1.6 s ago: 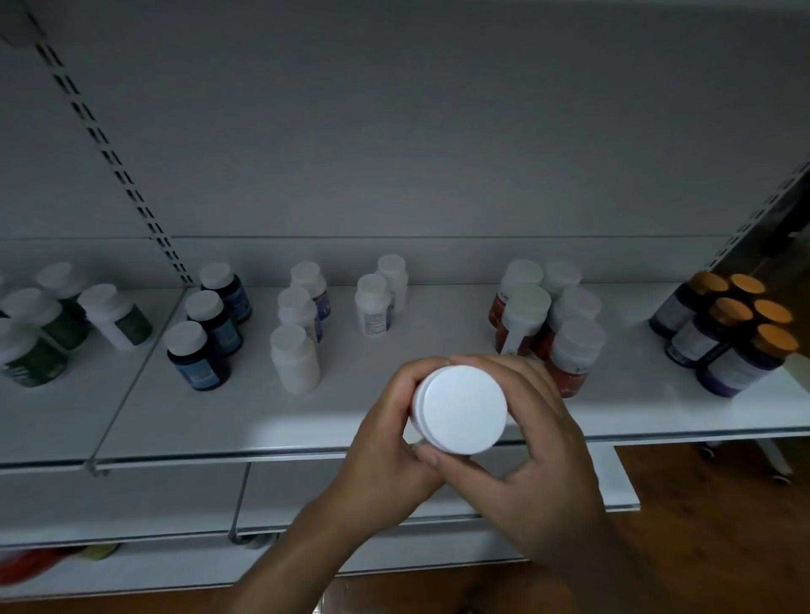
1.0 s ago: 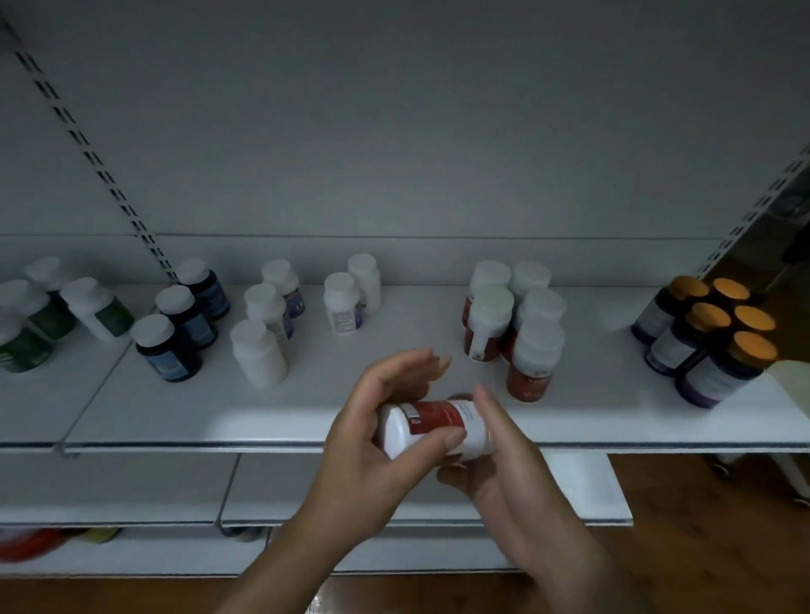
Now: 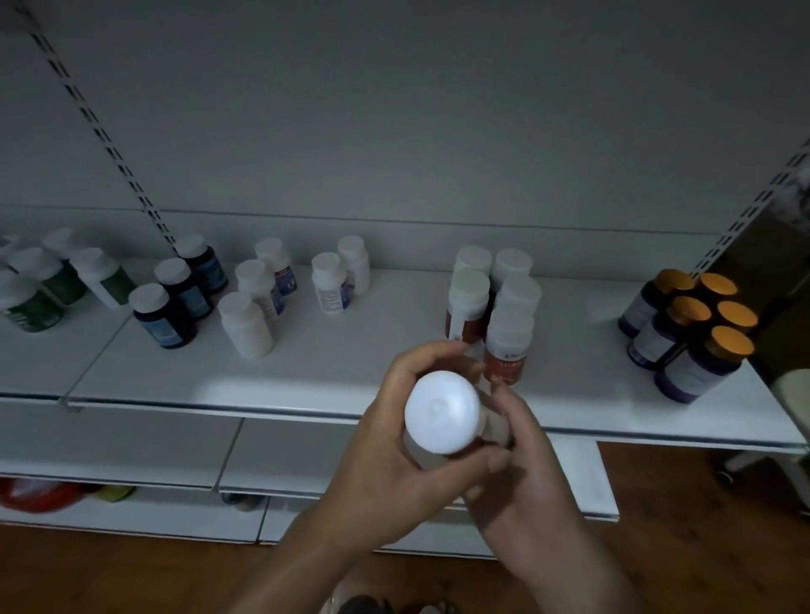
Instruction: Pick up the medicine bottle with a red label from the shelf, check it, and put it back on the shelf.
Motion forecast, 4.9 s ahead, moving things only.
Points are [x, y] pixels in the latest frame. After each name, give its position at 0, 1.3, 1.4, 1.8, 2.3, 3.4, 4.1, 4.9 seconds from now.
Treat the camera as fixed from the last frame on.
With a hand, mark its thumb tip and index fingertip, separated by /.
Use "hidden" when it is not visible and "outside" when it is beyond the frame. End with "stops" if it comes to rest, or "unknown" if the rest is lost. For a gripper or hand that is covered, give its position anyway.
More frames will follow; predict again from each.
white medicine bottle with red label: [453, 415] [394, 372] [402, 370] [421, 368] [421, 369] [411, 344] [379, 330] [380, 275]
red-label medicine bottle with off-white cap: [466, 306] [466, 306] [466, 306] [466, 306] [466, 306] [466, 306] [462, 308] [402, 373]
left hand: [500, 452]/[469, 351] [383, 409]/[395, 368] [404, 427]/[394, 362] [418, 428]/[411, 367] [410, 407]/[401, 349] [438, 393]/[430, 342] [398, 361]/[382, 322] [401, 408]/[399, 341]
right hand: [474, 397]/[435, 394] [411, 386]/[433, 332] [419, 379]/[439, 334] [424, 368]/[454, 323] [437, 383]/[464, 329] [415, 356]/[434, 298] [448, 288]/[469, 261] [377, 376]/[385, 329]

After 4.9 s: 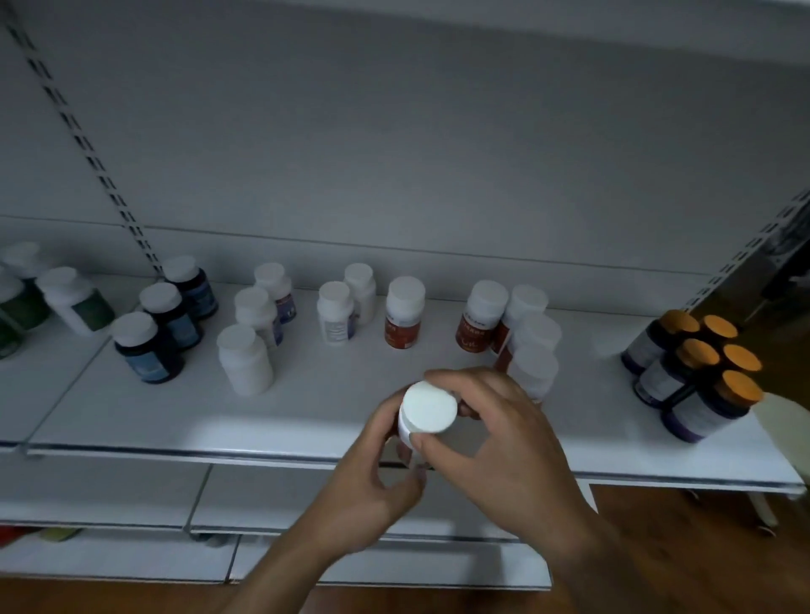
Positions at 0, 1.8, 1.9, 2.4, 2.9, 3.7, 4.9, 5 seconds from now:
red-label medicine bottle with off-white cap: [425, 420] [441, 468] [444, 461] [450, 456] [463, 438] [469, 442] [475, 452] [477, 449]
left hand: [430, 462]/[426, 388] [452, 503]/[437, 402] [428, 492]/[419, 400] [436, 504]/[421, 413] [435, 471]/[424, 382] [436, 464]/[427, 392] [421, 436]/[433, 429] [420, 428]/[439, 434]

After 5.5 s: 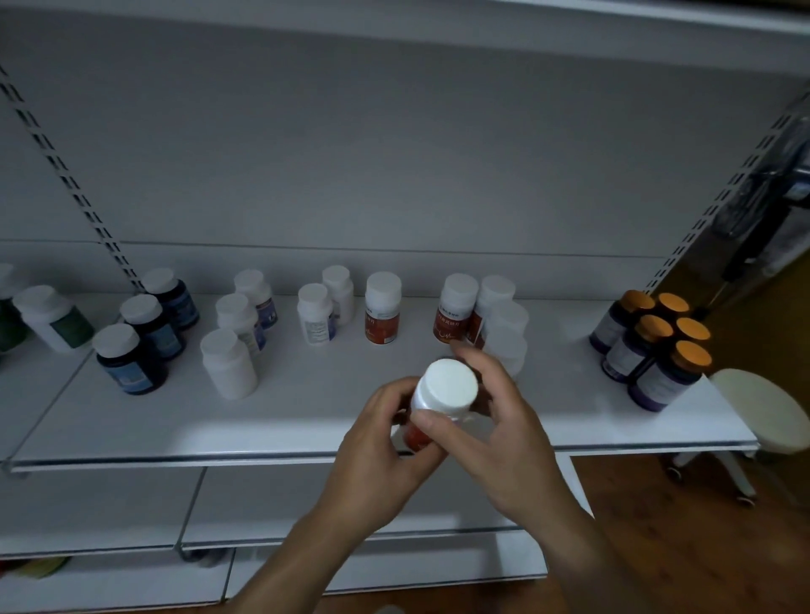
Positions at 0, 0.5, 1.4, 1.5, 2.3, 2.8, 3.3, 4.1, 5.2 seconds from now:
red-label medicine bottle with off-white cap: [439, 404] [399, 400] [379, 330] stops
white medicine bottle with red label: [504, 351] [501, 367] [450, 420] [442, 423] [440, 428] [452, 454] [447, 434] [440, 423] [450, 420]
left hand: [454, 434]/[435, 381] [416, 431]/[395, 388] [370, 380]/[360, 349] [374, 419]/[377, 381] [436, 485]/[406, 406] [489, 497]/[463, 392] [437, 473]/[427, 384] [411, 450]/[398, 388] [437, 432]/[417, 371]
right hand: [419, 416]/[447, 346] [481, 378]/[515, 354] [432, 452]/[458, 403] [424, 459]/[448, 406] [456, 436]/[489, 359] [432, 431]/[402, 419] [451, 371]/[450, 359] [463, 456]/[473, 372] [474, 435]/[472, 381]

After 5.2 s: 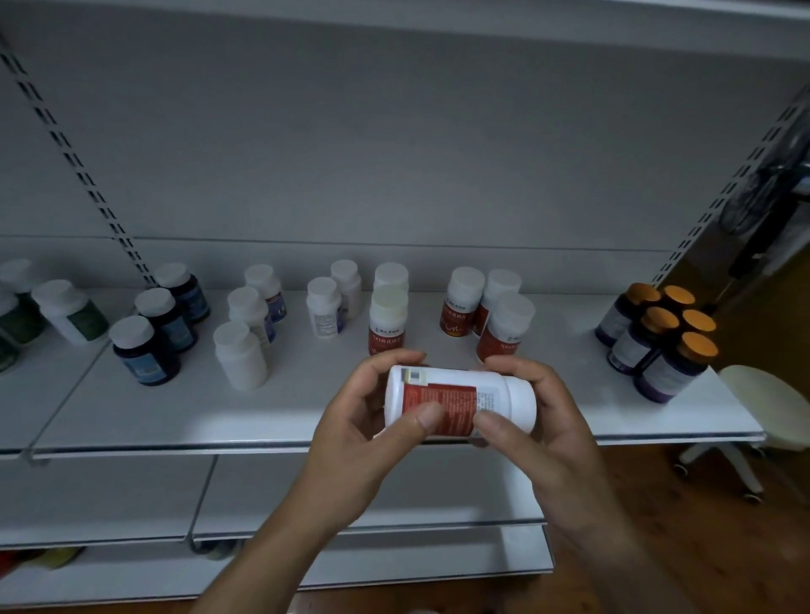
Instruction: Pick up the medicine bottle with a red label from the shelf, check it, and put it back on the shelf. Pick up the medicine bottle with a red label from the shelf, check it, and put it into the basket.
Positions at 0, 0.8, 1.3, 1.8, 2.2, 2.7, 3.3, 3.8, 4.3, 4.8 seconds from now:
white medicine bottle with red label: [459, 403] [456, 387] [429, 379] [444, 394] [418, 416] outside hidden hidden hidden hidden
left hand: [447, 415]/[427, 357] [451, 419]/[431, 348] [462, 403]/[436, 346] [472, 442]/[442, 356] [428, 454]/[424, 388] outside/[699, 584] unknown
right hand: [483, 417]/[480, 367] [490, 397]/[465, 378] [468, 394]/[441, 377] [480, 384]/[471, 343] [480, 408]/[461, 372] outside/[744, 585] unknown

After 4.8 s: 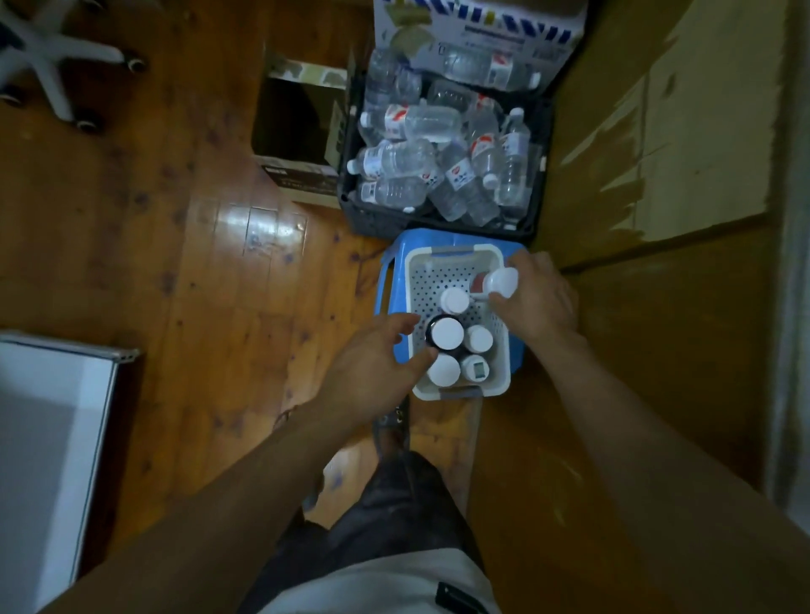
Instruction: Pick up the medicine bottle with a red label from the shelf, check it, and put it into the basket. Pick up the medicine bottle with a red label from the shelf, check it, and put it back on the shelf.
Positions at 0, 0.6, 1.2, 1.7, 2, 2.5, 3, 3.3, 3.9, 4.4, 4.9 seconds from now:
white medicine bottle with red label: [495, 284] [477, 310] hidden hidden hidden hidden hidden hidden hidden hidden hidden
left hand: [433, 343]/[417, 306] [409, 350]/[393, 313] outside outside unknown
right hand: [494, 292]/[509, 268] [472, 317]/[486, 291] [76, 431]/[98, 374] outside unknown

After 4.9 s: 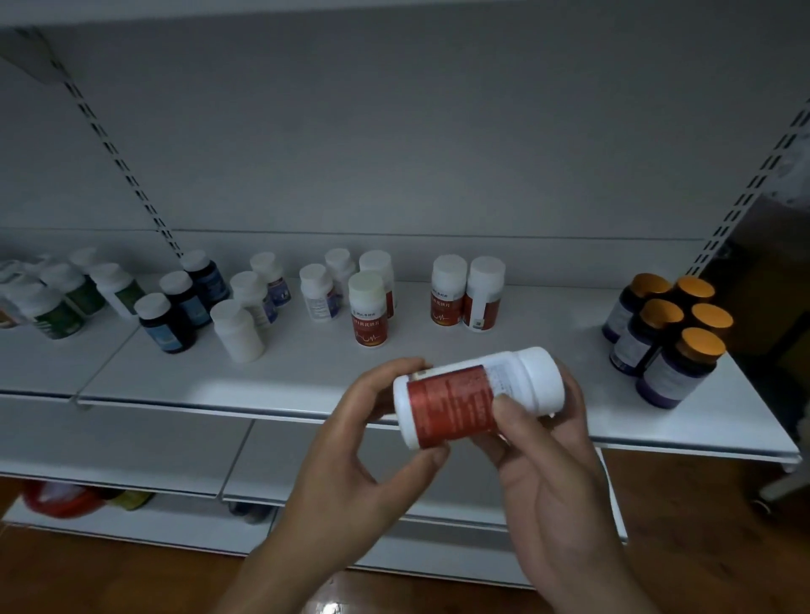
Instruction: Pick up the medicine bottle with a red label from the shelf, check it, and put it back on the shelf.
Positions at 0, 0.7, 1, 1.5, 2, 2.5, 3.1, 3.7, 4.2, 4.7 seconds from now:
white medicine bottle with red label: [477, 398] [413, 405] [430, 408] [434, 427] [441, 425] [441, 412] [442, 408] [448, 384] [411, 376] [378, 391]
left hand: [452, 451]/[431, 367] [425, 413]/[411, 365] [411, 424]/[391, 352] [428, 464]/[401, 373] [429, 442]/[415, 391] [432, 411]/[414, 379] [435, 411]/[420, 377] [432, 406]/[428, 362] [432, 395]/[402, 345] [395, 412]/[370, 371]
right hand: [507, 415]/[534, 334] [419, 456]/[443, 359] [459, 457]/[462, 383] [479, 446]/[473, 385] [491, 425]/[475, 379] [481, 428]/[482, 368] [490, 421]/[479, 365] [486, 380]/[473, 378] [481, 335]/[495, 319] [469, 312]/[488, 291]

